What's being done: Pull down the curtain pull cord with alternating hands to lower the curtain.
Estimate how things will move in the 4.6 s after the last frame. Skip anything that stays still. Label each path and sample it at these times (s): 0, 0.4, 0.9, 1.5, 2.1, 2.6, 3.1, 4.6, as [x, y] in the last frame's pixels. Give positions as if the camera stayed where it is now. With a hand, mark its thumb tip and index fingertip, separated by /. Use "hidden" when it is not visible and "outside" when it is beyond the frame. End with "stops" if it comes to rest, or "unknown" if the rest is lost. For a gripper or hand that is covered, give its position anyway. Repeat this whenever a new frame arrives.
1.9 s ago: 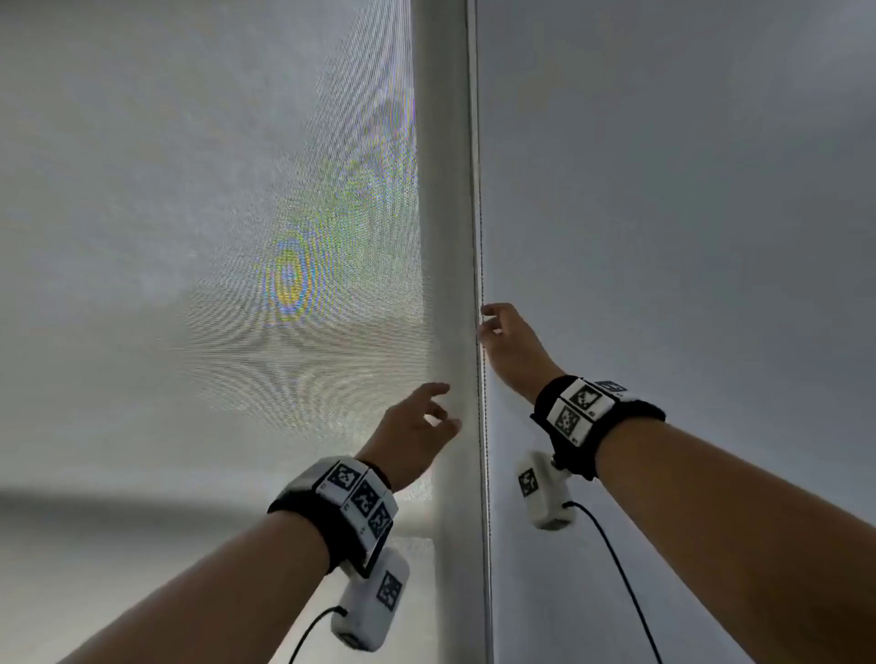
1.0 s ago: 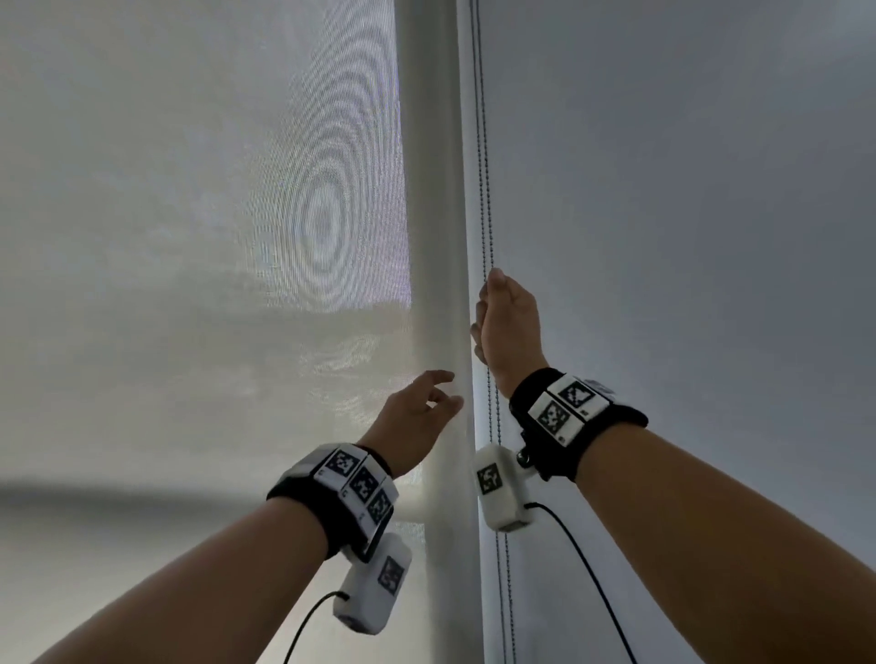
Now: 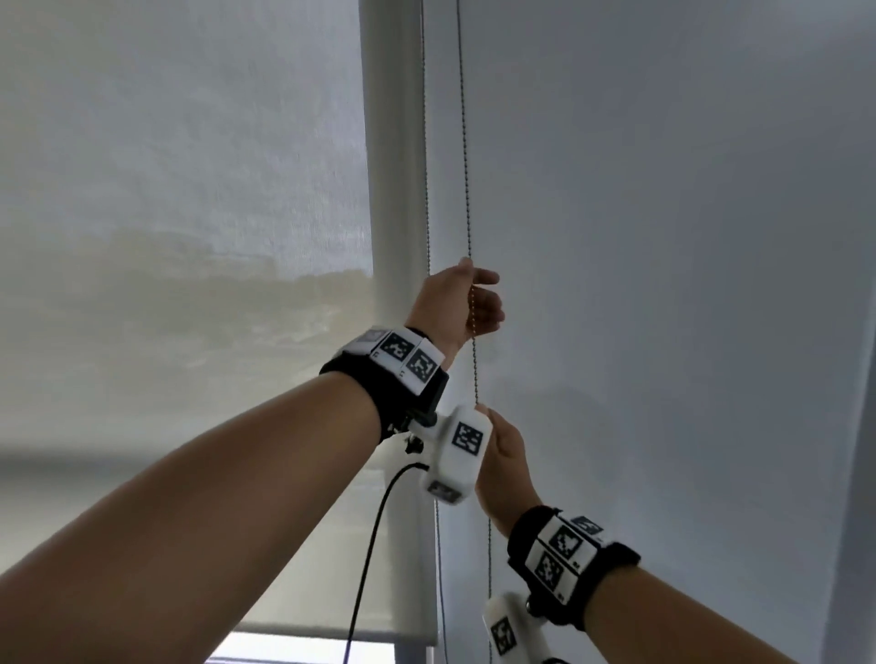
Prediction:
beaded metal pull cord: [474, 342] [475, 360] [470, 372] [472, 369] [475, 369] [474, 385] [465, 381] [481, 379]
gray fabric roller blind: [213, 315] [239, 328] [229, 305] [222, 302] [223, 275] [247, 273] [246, 265] [222, 168]
left hand: [467, 262]/[496, 283] [471, 284]/[486, 295] [469, 392]/[480, 404] [471, 423]/[493, 432] [453, 286]/[495, 304] [472, 295]/[484, 324] [465, 323]/[486, 340] [454, 318]/[495, 334]
right hand: [474, 413]/[471, 445] [474, 420]/[466, 429] [483, 282]/[455, 290] [471, 266]/[471, 295] [475, 371]/[480, 405] [468, 417]/[480, 453] [495, 318]/[468, 328] [482, 391]/[487, 427]

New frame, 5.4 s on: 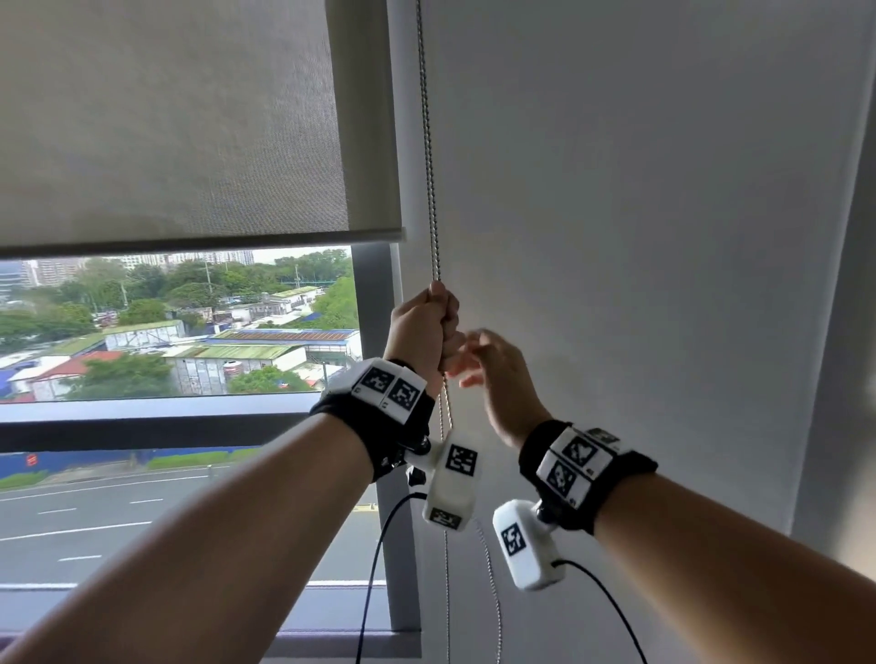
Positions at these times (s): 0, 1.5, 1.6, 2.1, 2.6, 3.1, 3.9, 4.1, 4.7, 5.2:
beaded metal pull cord: [442, 335] [458, 341] [457, 350] [448, 355] [443, 335] [449, 340] [445, 348] [445, 352] [436, 327] [440, 318]
gray fabric roller blind: [197, 123] [178, 26] [178, 16] hidden hidden hidden hidden hidden hidden hidden
left hand: [442, 293]/[451, 312] [431, 262]/[471, 282] [444, 258]/[485, 279] [440, 273]/[451, 303] [444, 340]/[453, 364] [458, 413]/[474, 429] [431, 249]/[477, 270] [434, 254]/[447, 292] [433, 287]/[440, 329] [451, 401]/[466, 404]
right hand: [468, 340]/[449, 356] [458, 341]/[452, 384] [463, 370]/[456, 413] [457, 388]/[462, 426] [452, 236]/[428, 246] [440, 237]/[445, 265] [448, 378]/[454, 412] [447, 399]/[451, 425] [462, 272]/[436, 276] [428, 218]/[427, 245]

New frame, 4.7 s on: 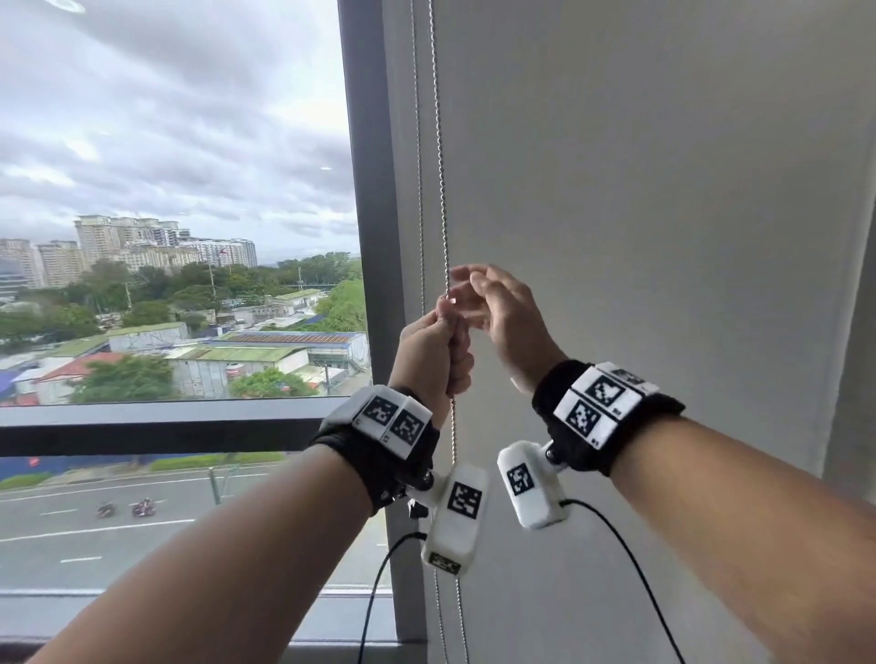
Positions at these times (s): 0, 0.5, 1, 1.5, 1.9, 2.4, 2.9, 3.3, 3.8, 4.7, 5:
beaded metal pull cord: [450, 335] [455, 326] [463, 328] [467, 340] [466, 341] [455, 333] [455, 339] [470, 332] [471, 334] [456, 325] [455, 319]
left hand: [447, 294]/[455, 337] [464, 411]/[479, 414] [427, 342]/[465, 352] [453, 247]/[487, 276] [460, 279]/[475, 310] [456, 344]/[467, 370] [462, 407]/[489, 438] [425, 314]/[465, 330] [447, 202]/[497, 225] [455, 303]/[464, 311] [455, 313]/[463, 313]
right hand: [477, 279]/[450, 283] [443, 224]/[442, 252] [458, 256]/[464, 283] [469, 373]/[479, 407] [466, 398]/[470, 432] [461, 230]/[432, 241] [448, 242]/[451, 276] [463, 269]/[465, 303] [470, 357]/[465, 406] [476, 270]/[445, 286] [455, 204]/[421, 228]

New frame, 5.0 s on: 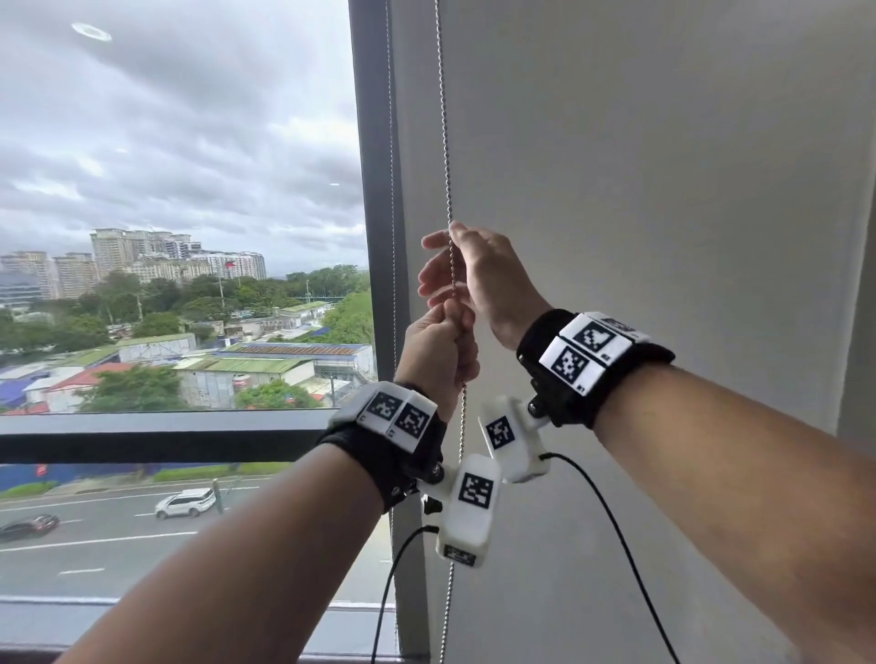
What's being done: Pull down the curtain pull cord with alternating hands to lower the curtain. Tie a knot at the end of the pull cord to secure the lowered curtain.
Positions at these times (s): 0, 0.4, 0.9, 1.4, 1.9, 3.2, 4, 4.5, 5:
beaded metal pull cord: [458, 335] [451, 314] [466, 289] [479, 268] [466, 273] [462, 369] [459, 353] [461, 317] [452, 306]
left hand: [459, 329]/[466, 329] [454, 333]/[482, 348] [427, 341]/[437, 335] [451, 296]/[460, 305] [461, 312]/[478, 315] [467, 362]/[485, 364] [442, 357]/[462, 376] [480, 367]/[496, 358] [441, 344]/[416, 314]
right hand: [459, 227]/[427, 249] [450, 223]/[424, 249] [462, 228]/[443, 256] [477, 231]/[454, 243] [467, 236]/[446, 246] [462, 364]/[456, 330] [491, 308]/[474, 311] [465, 278]/[435, 273] [468, 291]/[443, 285]

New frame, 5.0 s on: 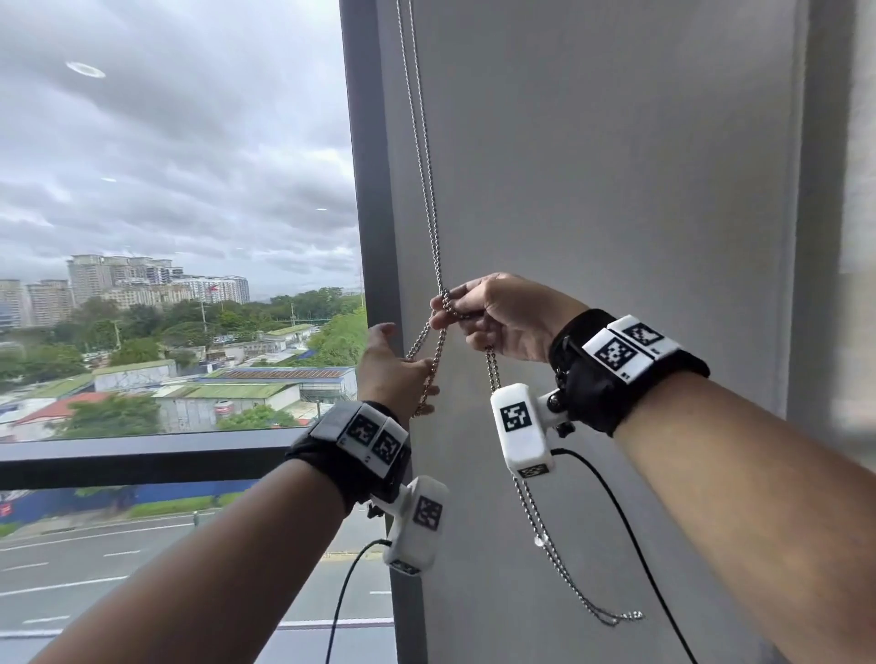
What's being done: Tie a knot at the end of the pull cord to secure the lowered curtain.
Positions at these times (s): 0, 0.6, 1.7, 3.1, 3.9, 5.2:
beaded metal pull cord: [442, 326] [464, 330] [456, 337] [456, 355] [471, 358] [476, 367]
left hand: [434, 359]/[411, 334] [459, 329]/[470, 329] [452, 306]/[460, 321] [462, 372]/[462, 380] [466, 397]/[482, 408] [464, 519]/[475, 535]
right hand: [456, 313]/[435, 308] [470, 320]/[453, 311] [459, 325]/[448, 335] [457, 366]/[454, 360] [479, 339]/[457, 333] [468, 346]/[466, 357]

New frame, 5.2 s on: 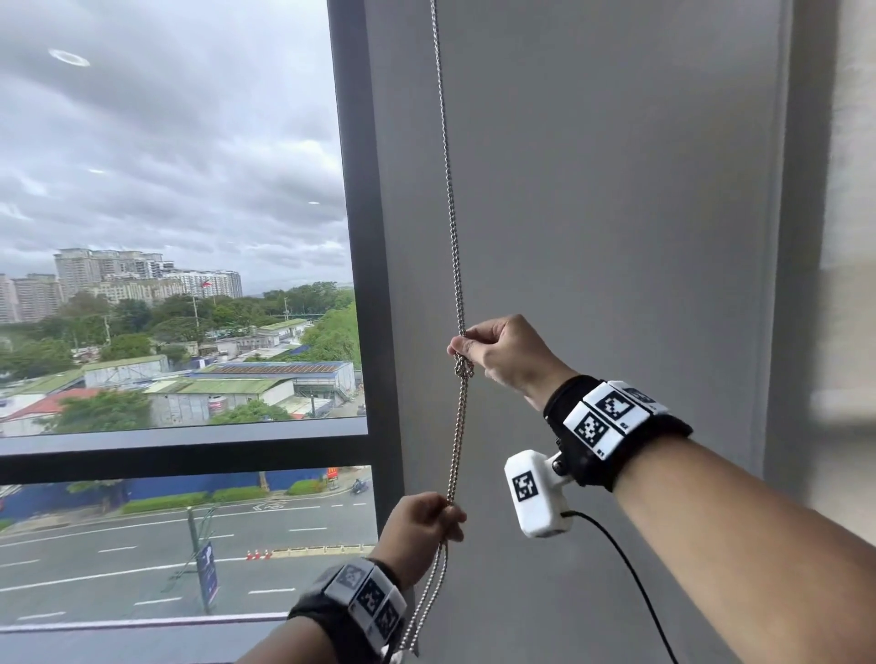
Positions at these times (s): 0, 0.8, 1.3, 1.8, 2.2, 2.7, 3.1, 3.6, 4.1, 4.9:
beaded metal pull cord: [463, 359] [472, 354] [470, 336] [452, 316] [463, 329] [452, 332] [452, 330] [480, 352] [461, 362] [449, 395]
left hand: [450, 509]/[461, 524] [459, 326]/[475, 339] [477, 299]/[489, 313] [452, 332]/[461, 305] [484, 319]/[453, 320] [477, 325]/[439, 318] [442, 334]/[434, 337] [457, 401]/[460, 407] [452, 379]/[462, 395] [449, 405]/[456, 412]
right hand: [454, 338]/[452, 349] [468, 338]/[467, 343] [473, 342]/[458, 350] [484, 310]/[477, 320] [479, 318]/[462, 317] [471, 328]/[443, 337] [469, 355]/[466, 371] [483, 350]/[479, 369] [458, 362]/[460, 372] [454, 393]/[458, 392]

